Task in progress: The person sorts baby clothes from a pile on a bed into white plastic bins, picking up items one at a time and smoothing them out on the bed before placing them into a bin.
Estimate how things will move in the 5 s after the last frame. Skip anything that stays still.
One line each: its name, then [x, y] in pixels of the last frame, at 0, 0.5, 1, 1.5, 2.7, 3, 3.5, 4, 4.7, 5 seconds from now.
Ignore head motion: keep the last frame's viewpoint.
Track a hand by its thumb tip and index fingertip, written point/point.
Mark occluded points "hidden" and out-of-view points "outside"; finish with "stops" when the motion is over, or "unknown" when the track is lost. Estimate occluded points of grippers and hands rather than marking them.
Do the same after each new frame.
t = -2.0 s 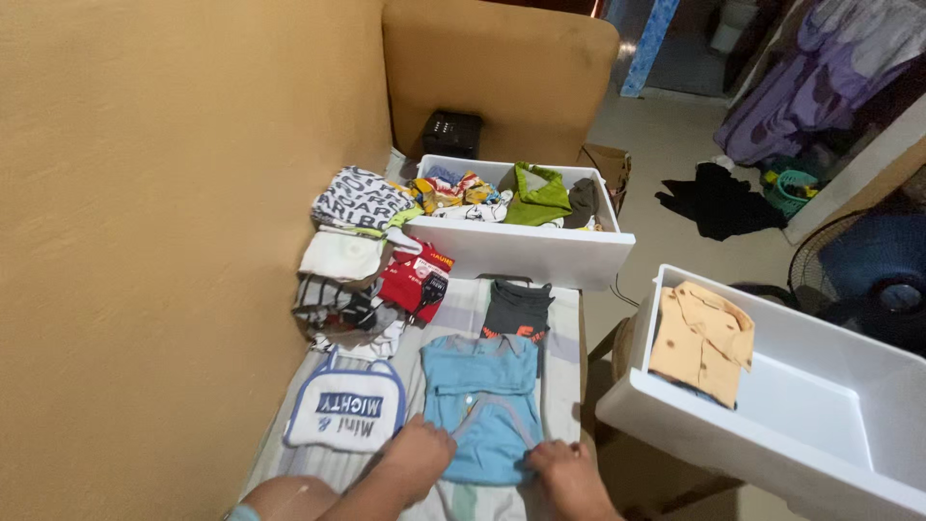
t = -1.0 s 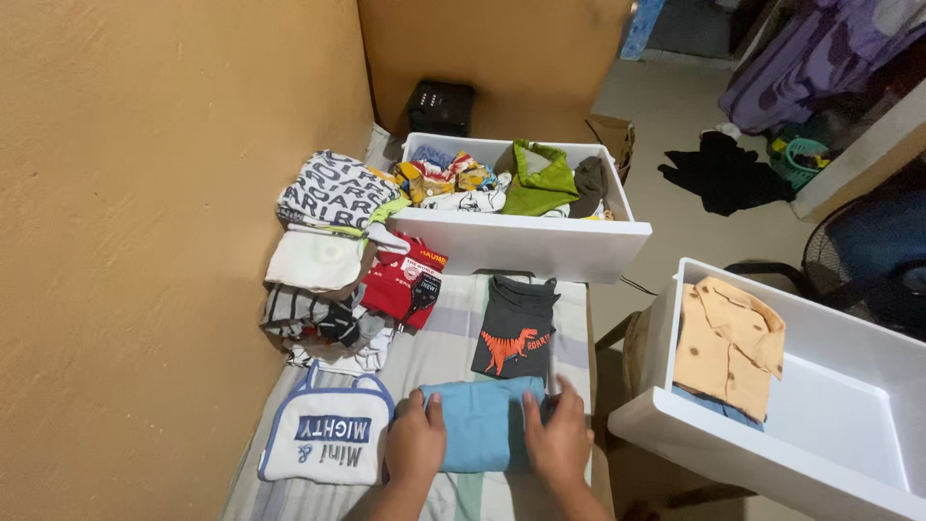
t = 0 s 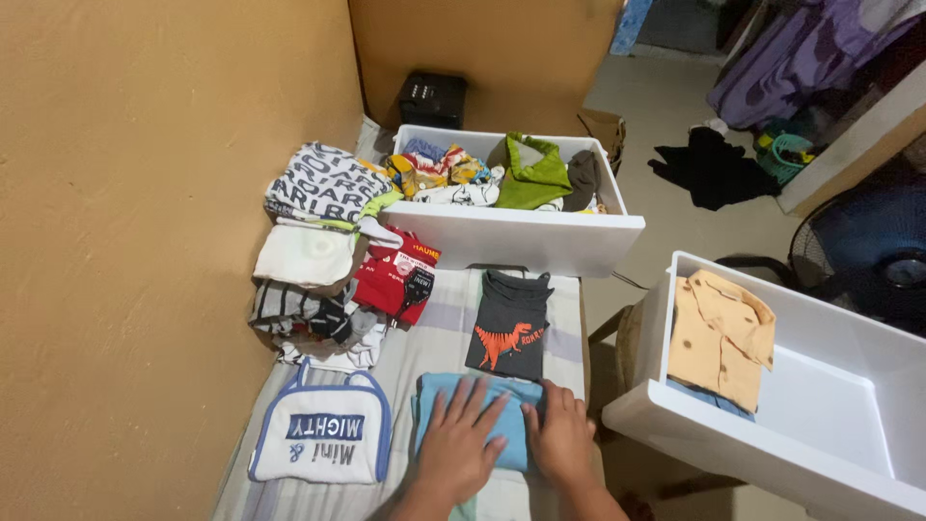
light blue onesie: [480, 417] [489, 447] [467, 461] [469, 443] [476, 435] [474, 431] [463, 431] [423, 427] [434, 351] [430, 356]
left hand: [494, 437]/[492, 395] [475, 465]/[465, 471] [420, 420]/[399, 409] [450, 428]/[467, 462] [456, 422]/[466, 435] [452, 414]/[439, 407] [437, 410]/[412, 431] [418, 414]/[420, 399] [411, 384]/[393, 365] [390, 388]/[390, 375]
right hand: [525, 411]/[546, 385] [521, 461]/[526, 442] outside/[466, 513] [508, 468]/[493, 453] [507, 430]/[514, 432] [499, 400]/[508, 408] [479, 407]/[504, 396] [454, 435]/[486, 403] [444, 365]/[473, 320] [342, 319]/[341, 288]

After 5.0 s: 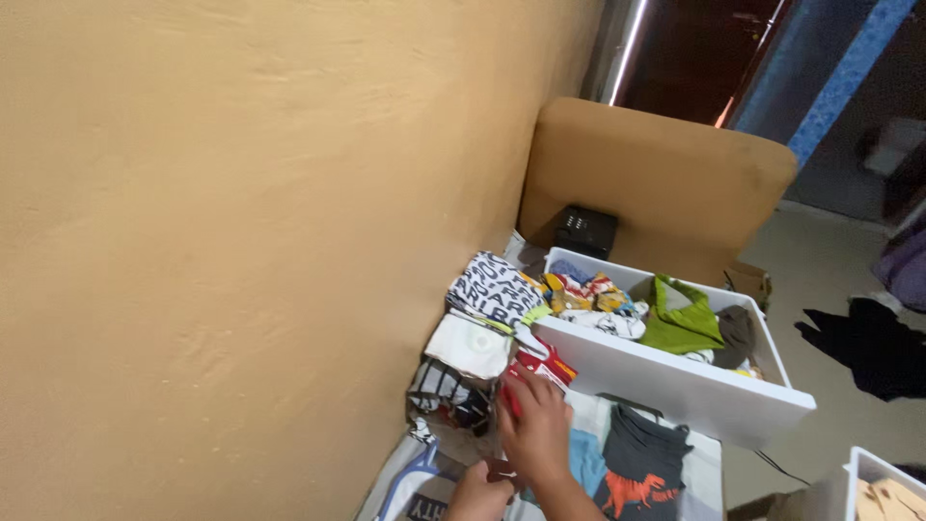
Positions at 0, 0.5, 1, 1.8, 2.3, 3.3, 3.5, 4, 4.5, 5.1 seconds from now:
white ROAR print shirt with yellow collar: [495, 289] [496, 294] [549, 384] outside outside outside outside outside outside outside
white Minecraft print garment with lime trim: hidden hidden [552, 417] outside stops
white socks with red tips: [531, 342] [509, 354] [478, 372] outside stops
left hand: [508, 482]/[508, 468] [480, 443]/[485, 442] [478, 408]/[521, 399] outside outside [568, 448]/[560, 444] [532, 449]/[531, 454] outside outside/[516, 500] [532, 513]/[518, 492]
right hand: [502, 407]/[507, 379] [493, 332]/[491, 294] [598, 452]/[575, 415] outside outside outside outside outside outside outside

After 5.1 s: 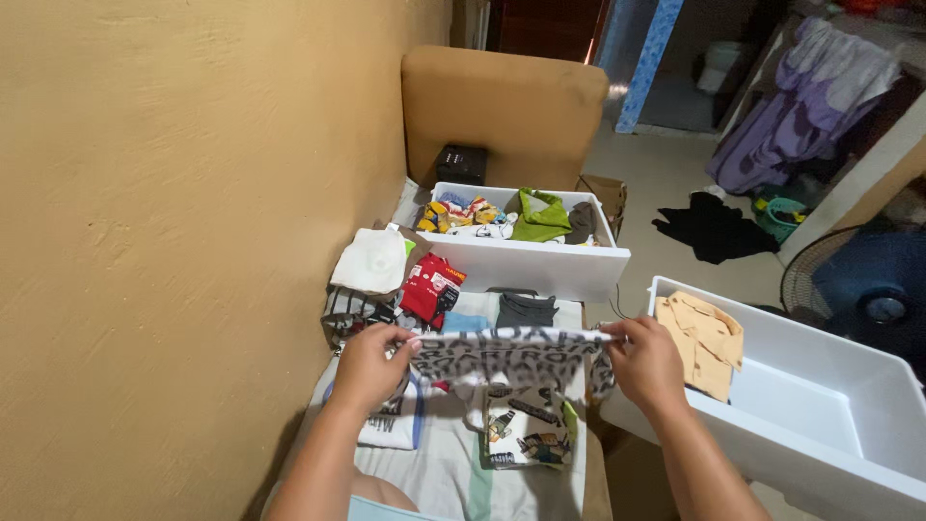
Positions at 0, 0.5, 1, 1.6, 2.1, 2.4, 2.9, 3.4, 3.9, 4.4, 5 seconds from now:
white ROAR print shirt with yellow collar: [509, 356] [502, 415] [496, 410] [528, 395] [543, 331] [517, 327] [529, 321] [567, 260] [525, 407] [515, 384] [519, 382]
left hand: [417, 349]/[408, 341] [471, 393]/[474, 387] [535, 370]/[528, 365] [502, 322]/[520, 342] [508, 268]/[521, 260] [480, 230]/[471, 221] [500, 253]/[486, 243] [499, 247]/[507, 222] [495, 412]/[498, 405] [486, 391]/[469, 380] [522, 407]/[527, 402]
right hand: [609, 349]/[609, 337] [567, 440]/[573, 461] [567, 435]/[576, 438] [581, 370]/[588, 364] [590, 265]/[587, 237] [587, 257]/[576, 239] [579, 262]/[581, 255] [637, 277]/[641, 263] [573, 417]/[569, 412] [544, 376]/[559, 376] [533, 428]/[532, 402]

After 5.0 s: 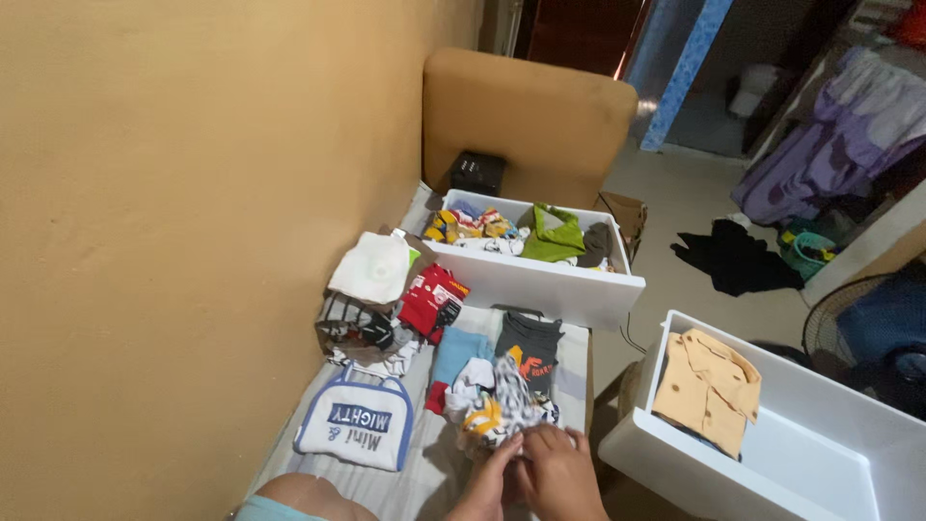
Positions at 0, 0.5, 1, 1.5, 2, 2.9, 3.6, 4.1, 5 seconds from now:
light blue onesie: [459, 355] [459, 355] [459, 355] [459, 355] [459, 355] [459, 355] [460, 335] [513, 327] [435, 367]
white ROAR print shirt with yellow collar: [509, 412] [482, 454] [518, 465] [507, 424] [510, 438] [389, 383] [389, 381] [438, 366] [461, 360]
white socks with red tips: [464, 388] [464, 388] [464, 388] [464, 388] [464, 388] [455, 387] [427, 423] stops
left hand: [510, 439]/[516, 433] [443, 429]/[485, 419] [466, 451]/[489, 445] [492, 437]/[504, 422] [451, 405]/[488, 415] [380, 363]/[390, 359] [380, 366]/[385, 359] [427, 355]/[434, 351] [411, 360]/[414, 347]
right hand: [520, 468]/[521, 438] [508, 440]/[496, 440] [542, 435]/[528, 443] [531, 425]/[511, 432] [536, 442]/[526, 420] [428, 460]/[431, 453] [437, 383]/[429, 351] [514, 346]/[522, 333] [430, 410]/[423, 354]

